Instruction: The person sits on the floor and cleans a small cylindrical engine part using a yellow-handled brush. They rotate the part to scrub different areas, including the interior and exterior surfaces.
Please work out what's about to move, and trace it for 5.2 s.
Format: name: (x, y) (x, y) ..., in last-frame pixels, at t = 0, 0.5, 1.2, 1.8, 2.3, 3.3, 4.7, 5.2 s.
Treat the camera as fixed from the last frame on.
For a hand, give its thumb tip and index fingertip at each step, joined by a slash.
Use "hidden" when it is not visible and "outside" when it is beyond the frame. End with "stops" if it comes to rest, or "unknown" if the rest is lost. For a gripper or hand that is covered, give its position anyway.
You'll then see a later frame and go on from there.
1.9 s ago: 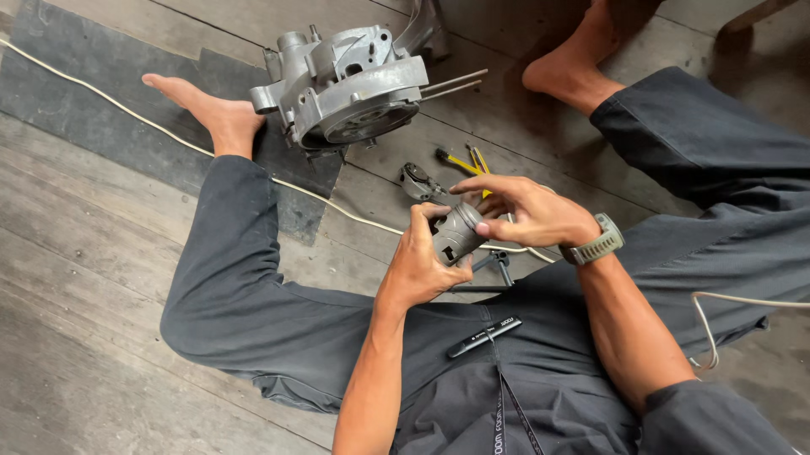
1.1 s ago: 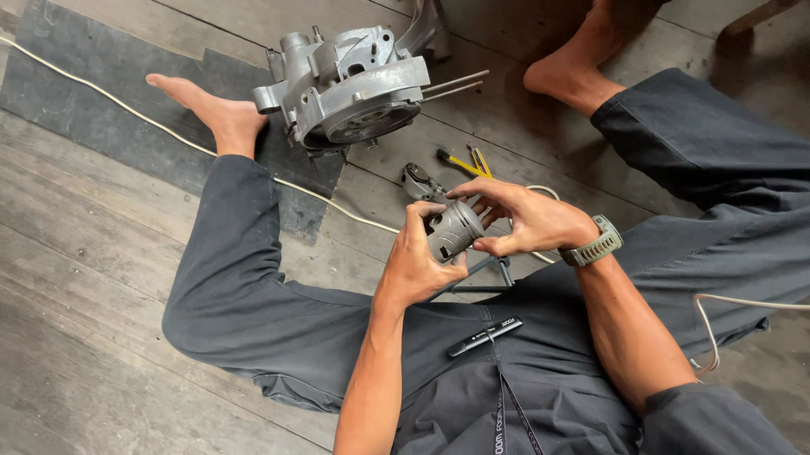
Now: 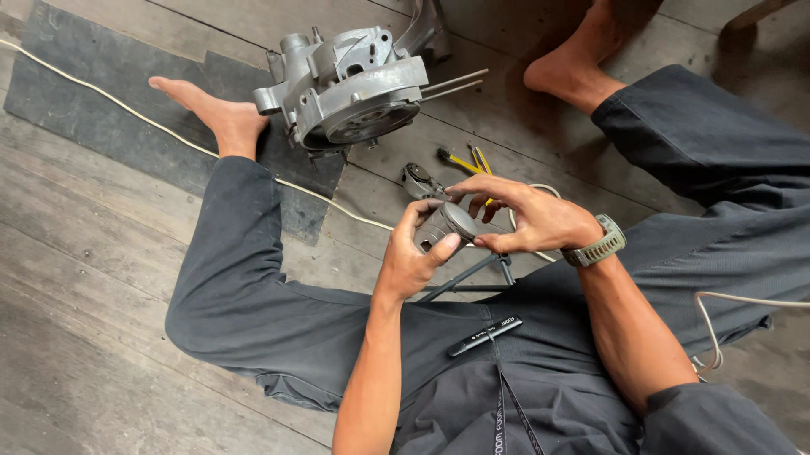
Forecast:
left hand: (457, 237)/(442, 202) (451, 228)/(456, 213) (469, 251)/(440, 206) (443, 226)/(448, 213) (446, 227)/(455, 221) (447, 219)/(451, 221) (458, 226)/(454, 212) (451, 223)/(447, 210)

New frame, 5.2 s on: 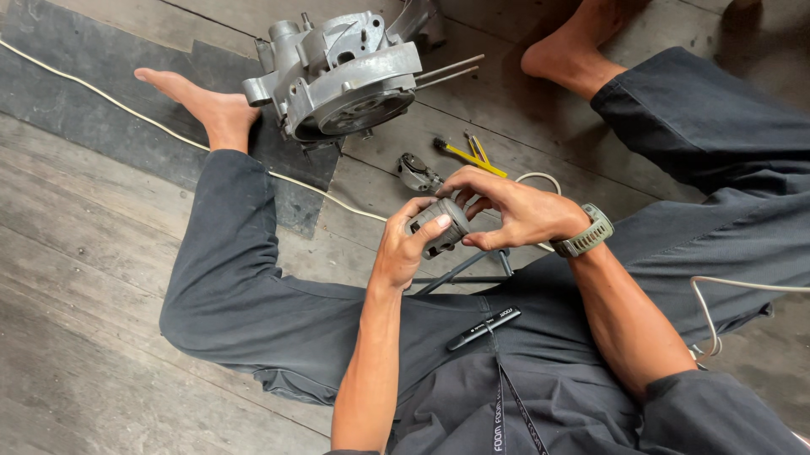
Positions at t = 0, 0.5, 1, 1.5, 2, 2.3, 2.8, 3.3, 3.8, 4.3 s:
left hand: (448, 216)/(444, 203) (457, 228)/(438, 195) (467, 237)/(434, 191) (465, 239)/(432, 198) (465, 238)/(440, 195) (458, 234)/(434, 194) (443, 216)/(439, 203) (443, 216)/(441, 205) (444, 216)/(448, 208) (450, 222)/(448, 204)

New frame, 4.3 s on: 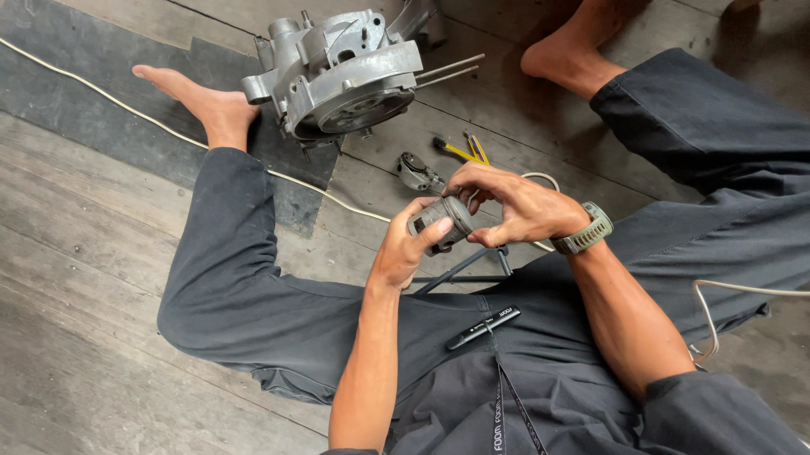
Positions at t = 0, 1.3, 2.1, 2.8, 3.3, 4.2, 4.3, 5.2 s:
left hand: (451, 220)/(449, 202) (457, 229)/(437, 194) (454, 219)/(445, 199) (453, 218)/(448, 200) (452, 218)/(448, 202) (452, 219)/(450, 204) (454, 220)/(450, 204) (454, 227)/(427, 186)

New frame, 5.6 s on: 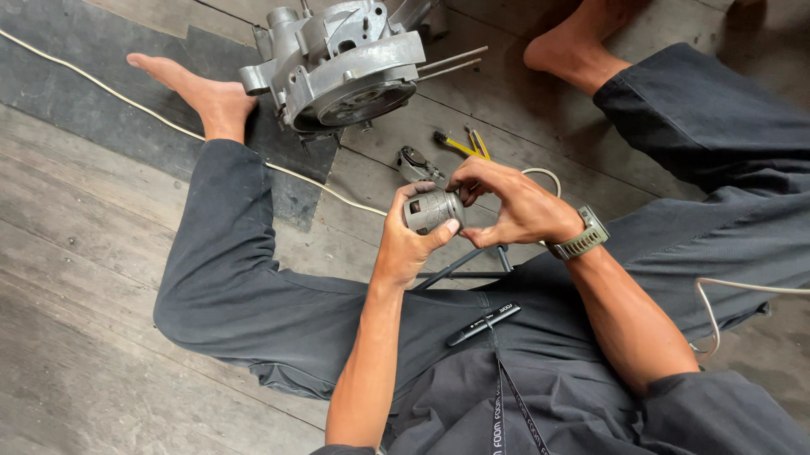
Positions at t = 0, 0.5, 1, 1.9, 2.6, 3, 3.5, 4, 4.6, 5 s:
gray metal piston: (433, 211) (427, 212) (428, 229) (429, 231) (424, 231) (425, 230) (427, 225) (431, 227) stops
left hand: (457, 223)/(430, 183) (460, 231)/(424, 181) (458, 240)/(418, 210) (458, 247)/(422, 211) (454, 247)/(430, 198) (453, 245)/(432, 201) (442, 227)/(432, 201) (441, 216)/(438, 201) stops
right hand: (463, 233)/(452, 190) (456, 231)/(449, 192) (457, 235)/(437, 193) (460, 241)/(439, 201) (460, 238)/(433, 205) (458, 237)/(433, 208) (457, 244)/(435, 200) stops

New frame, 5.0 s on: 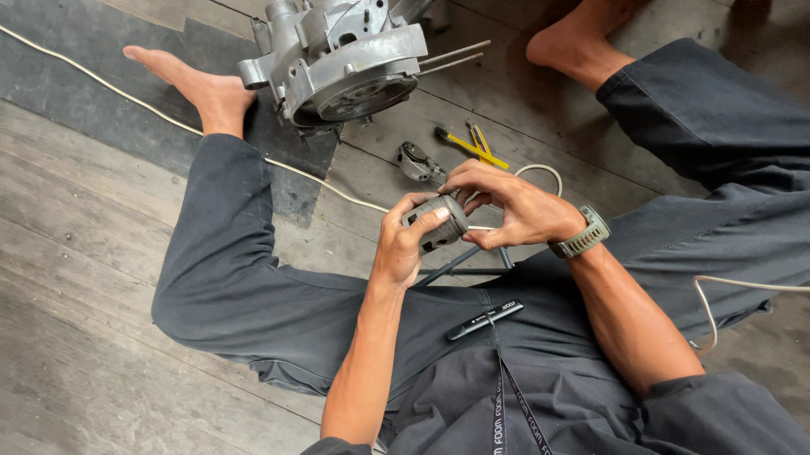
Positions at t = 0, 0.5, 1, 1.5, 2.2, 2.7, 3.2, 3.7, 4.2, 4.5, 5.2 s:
gray metal piston: (435, 222) (437, 223) (438, 221) (439, 222) (448, 228) (450, 231) (447, 231) (423, 211) (382, 198) (391, 177) (379, 163)
left hand: (443, 211)/(440, 198) (448, 212)/(443, 197) (458, 229)/(444, 193) (465, 229)/(443, 191) (461, 221)/(455, 198) (464, 217)/(464, 206) (456, 214)/(451, 204) (421, 194)/(421, 183) (361, 180)/(377, 174) (374, 161)/(380, 157) (392, 155)/(364, 163)
right hand: (462, 238)/(441, 191) (462, 237)/(443, 194) (464, 238)/(448, 198) (468, 236)/(450, 200) (477, 241)/(456, 201) (476, 243)/(452, 202) (478, 243)/(449, 200) (515, 143)/(507, 112) (509, 134)/(500, 120) (472, 140)/(470, 128) (439, 181)/(443, 176)

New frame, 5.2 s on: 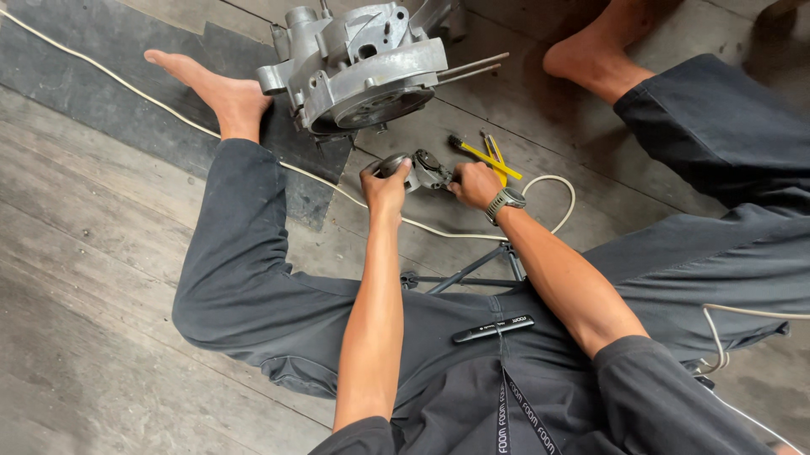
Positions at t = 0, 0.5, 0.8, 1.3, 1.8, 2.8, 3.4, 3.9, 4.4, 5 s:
gray metal piston: (394, 168) (398, 179) (406, 185) (398, 192) hidden hidden hidden hidden hidden hidden
small metal gear selector housing: (432, 171) (444, 175) (457, 169) (454, 176) (440, 177) (424, 180) (428, 179) (426, 185) stops
yellow-handled brush: (485, 158) (485, 158) (485, 158) (485, 158) (485, 161) (476, 118) (463, 193) (463, 193) (472, 195) (465, 201)
left hand: (406, 161)/(378, 167) (416, 182)/(387, 171) (425, 193)/(396, 175) (465, 198)/(438, 127) (443, 160)/(437, 162) (402, 154)/(428, 153) (409, 175)/(414, 160) (408, 182)/(411, 163) (394, 178)/(410, 169) (398, 181)/(412, 171)
right hand: (452, 186)/(456, 182) (465, 179)/(470, 176) (475, 173)/(482, 173) (477, 170)/(486, 178) (488, 163)/(497, 152) (508, 127)/(503, 122) (491, 185)/(477, 180) (489, 185)/(481, 180) (495, 188)/(487, 181) (491, 192)/(491, 181)

